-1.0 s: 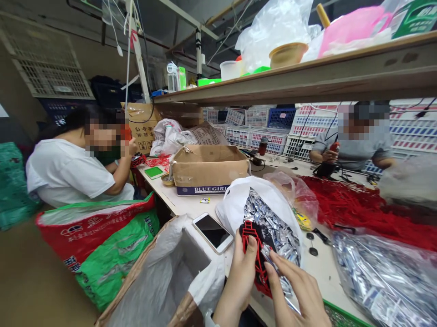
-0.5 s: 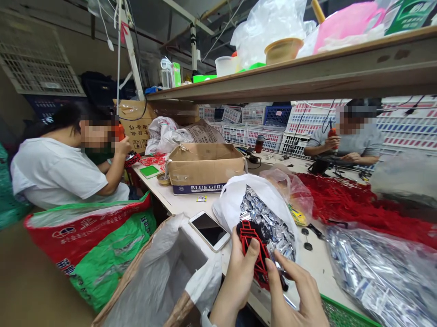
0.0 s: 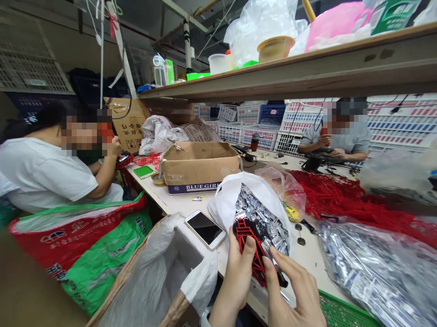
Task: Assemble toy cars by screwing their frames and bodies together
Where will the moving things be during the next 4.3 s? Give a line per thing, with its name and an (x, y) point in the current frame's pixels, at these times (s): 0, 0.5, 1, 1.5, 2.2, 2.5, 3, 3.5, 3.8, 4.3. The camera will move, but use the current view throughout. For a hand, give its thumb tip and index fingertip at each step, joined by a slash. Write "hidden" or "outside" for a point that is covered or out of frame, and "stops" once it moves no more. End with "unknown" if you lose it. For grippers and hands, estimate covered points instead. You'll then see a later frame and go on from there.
red and black toy car: (255, 251) (255, 250) (253, 262) (250, 257) (258, 255) (258, 254) (254, 231) (299, 255) (283, 268) (270, 249)
chrome side trim piece: (270, 253) (269, 251) (276, 258) (263, 258) (291, 253) (280, 254) (318, 259) (314, 259) (311, 260) hidden
left hand: (246, 232)/(242, 218) (246, 232)/(241, 220) (248, 228)/(252, 227) (260, 240)/(252, 226) (253, 232)/(251, 224) (248, 228)/(251, 224) (241, 223)/(238, 222) (296, 279)/(278, 236) (279, 279)/(271, 241) (265, 242)/(258, 226)
right hand: (265, 260)/(269, 254) (267, 260)/(270, 251) (283, 264)/(283, 259) (273, 271)/(266, 262) (286, 266)/(294, 251) (283, 269)/(282, 254) (307, 267)/(317, 257) (315, 271)/(333, 263) (305, 276)/(319, 257) (297, 274)/(293, 256)

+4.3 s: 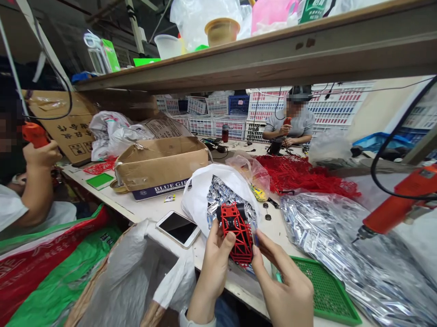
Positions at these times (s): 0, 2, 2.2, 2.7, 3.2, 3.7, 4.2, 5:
red and black toy car: (236, 233) hidden (258, 269) (257, 267) (257, 268) (257, 266) (257, 268) (262, 268)
orange electric screwdriver: (399, 202) (405, 253) (397, 253) (401, 256) (384, 255) (360, 243) (359, 237) outside
right hand: (259, 250)/(255, 235) (345, 251)/(350, 242) (344, 255)/(347, 245) (346, 256)/(349, 246) (341, 252)/(346, 231) (314, 243)/(316, 224) (308, 238)/(312, 227) (373, 273)/(367, 253)

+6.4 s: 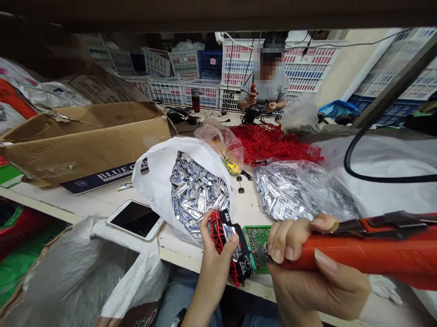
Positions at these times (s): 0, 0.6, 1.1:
orange electric screwdriver: (365, 252) (378, 233) (324, 168)
left hand: (232, 228)/(212, 211) (232, 229)/(209, 210) (222, 225)/(209, 209)
right hand: (317, 251)/(318, 229) (304, 239)/(305, 216) (334, 200)/(328, 205)

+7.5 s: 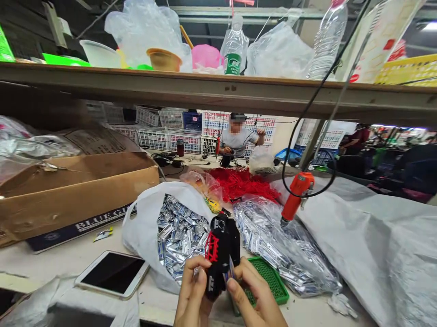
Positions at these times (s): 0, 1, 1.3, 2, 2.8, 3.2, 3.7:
red and black toy car: (221, 254) (211, 270) (215, 273) (213, 264) stops
chrome side trim piece: (231, 271) (226, 278) (230, 282) (228, 268) (230, 254) (226, 254) (234, 263)
left hand: (197, 265)/(201, 267) (205, 268)/(201, 236) (207, 270)/(206, 238) (229, 278)/(200, 235) (213, 266)/(188, 237) (210, 270)/(185, 242) (214, 272)/(183, 242)
right hand: (230, 282)/(226, 292) (239, 276)/(220, 270) (235, 282)/(226, 268) (237, 273)/(229, 252) (234, 270)/(231, 262) (229, 280)/(223, 265) (237, 276)/(237, 259)

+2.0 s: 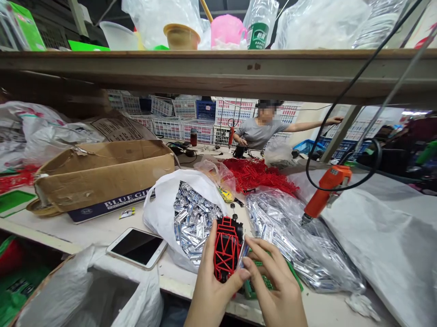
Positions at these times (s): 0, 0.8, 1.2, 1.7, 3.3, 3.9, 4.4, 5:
red and black toy car: (227, 250) (228, 252) (226, 250) (228, 250) (227, 266) stops
orange electric screwdriver: (325, 191) (325, 191) (325, 191) (325, 191) (325, 191) (326, 215) (347, 227) (327, 232)
chrome side trim piece: (242, 255) (245, 242) (241, 242) (250, 251) (227, 267) (228, 262) stops
left hand: (245, 264)/(214, 222) (228, 251)/(203, 222) (225, 254)/(200, 226) (230, 257)/(198, 226) (231, 250)/(213, 234) (232, 247)/(211, 233) (233, 245)/(212, 230) (232, 245)/(214, 228)
right hand: (251, 260)/(245, 240) (249, 257)/(246, 250) (244, 266)/(239, 252) (252, 263)/(254, 247) (324, 198)/(320, 199) (298, 222)/(295, 215) (309, 230)/(313, 231) (296, 236)/(298, 235)

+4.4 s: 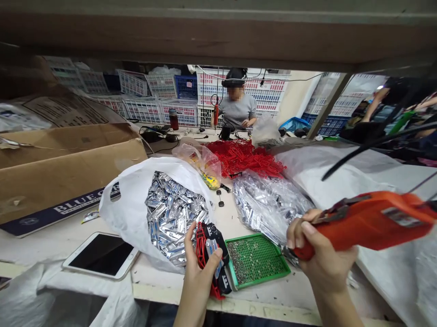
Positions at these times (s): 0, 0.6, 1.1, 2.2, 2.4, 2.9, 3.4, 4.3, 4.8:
orange electric screwdriver: (358, 223) (326, 225) (372, 245) (298, 256) (291, 255) (298, 255) (333, 233) (329, 256) (281, 232)
right hand: (301, 220)/(306, 220) (285, 225)/(288, 222) (318, 231)/(324, 228) (261, 237)/(264, 234) (258, 237)/(262, 234) (261, 237)/(262, 231) (296, 228)/(299, 224) (317, 241)/(315, 229) (262, 223)/(262, 215)

